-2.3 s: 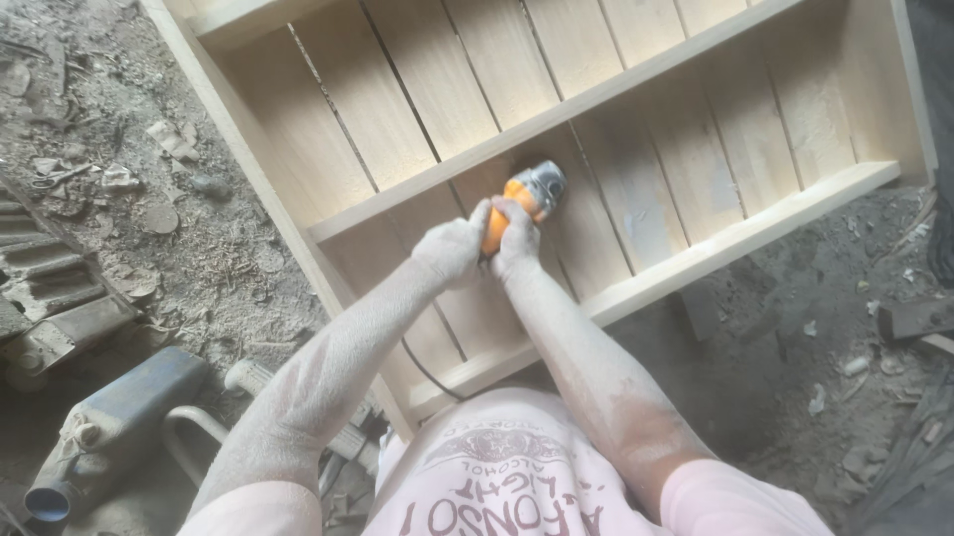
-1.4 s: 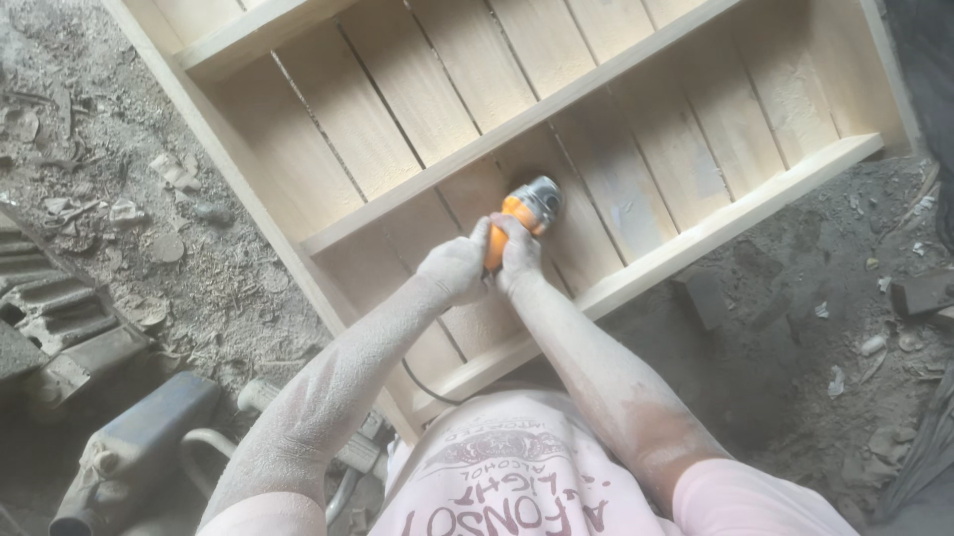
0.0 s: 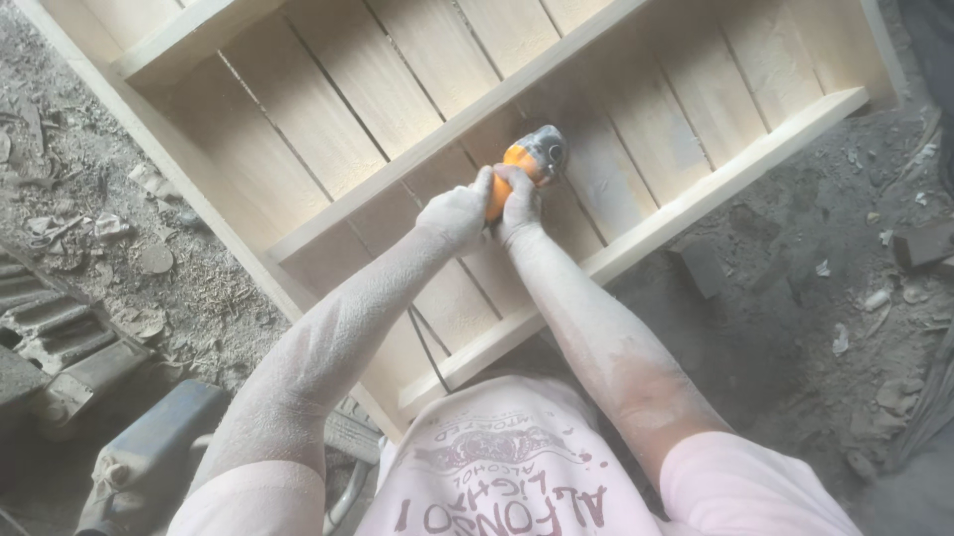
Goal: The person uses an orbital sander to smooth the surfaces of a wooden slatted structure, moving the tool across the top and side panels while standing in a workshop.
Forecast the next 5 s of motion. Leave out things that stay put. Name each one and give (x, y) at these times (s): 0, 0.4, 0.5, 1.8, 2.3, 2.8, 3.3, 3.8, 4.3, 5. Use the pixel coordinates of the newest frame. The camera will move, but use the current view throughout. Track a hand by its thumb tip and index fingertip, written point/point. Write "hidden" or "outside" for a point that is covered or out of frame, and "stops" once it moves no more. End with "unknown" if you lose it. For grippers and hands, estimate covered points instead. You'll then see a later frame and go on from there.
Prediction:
orange and grey power sander: (523, 165) (561, 212) (537, 183) (539, 266) (561, 191) (629, 164) (612, 161) (639, 200) (594, 222) (614, 224)
left hand: (480, 233)/(483, 173) (514, 264)/(523, 206) (495, 252)/(499, 189) (485, 307)/(503, 261) (514, 257)/(520, 202) (598, 230)/(598, 167) (581, 237)/(576, 165) (587, 260)/(608, 198) (534, 274)/(561, 213) (556, 271)/(583, 214)
right hand: (504, 171)/(500, 168) (539, 216)/(532, 211) (515, 190)/(512, 187) (522, 265)/(514, 259) (540, 201)/(539, 197) (602, 171)/(597, 166) (581, 168)/(575, 168) (618, 203)/(614, 191) (568, 224)/(562, 220) (590, 223)/(583, 217)

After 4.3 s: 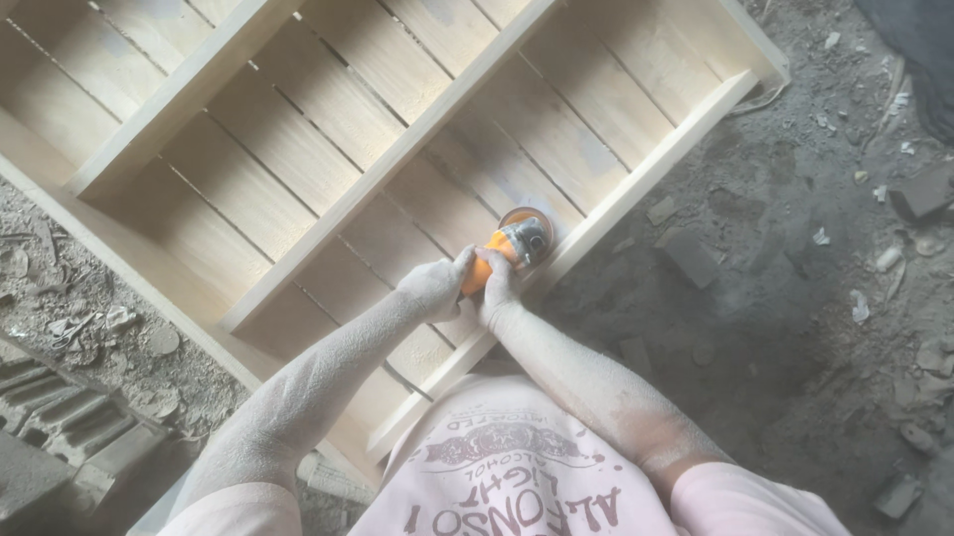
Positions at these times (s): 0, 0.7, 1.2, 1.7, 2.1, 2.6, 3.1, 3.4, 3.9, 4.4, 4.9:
orange and grey power sander: (505, 249) (524, 247) (551, 218) (482, 182) (447, 166) (493, 246) (453, 175) (498, 234) (456, 168) (518, 221) (477, 141)
left hand: (452, 307)/(468, 247) (471, 302)/(488, 244) (501, 278)/(514, 219) (460, 251)/(446, 191) (438, 244)/(412, 181) (456, 312)/(453, 254) (441, 247)/(419, 193) (470, 296)/(465, 251) (453, 241)/(422, 185) (480, 285)/(479, 228) (464, 222)/(443, 161)
right hand: (484, 254)/(482, 251) (503, 250)/(501, 244) (530, 223)/(527, 215) (462, 193)/(463, 190) (429, 181)/(430, 179) (474, 255)/(474, 251) (441, 191)/(440, 189) (482, 245)/(483, 239) (443, 185)/(441, 186) (497, 226)/(497, 221) (457, 154)/(459, 152)

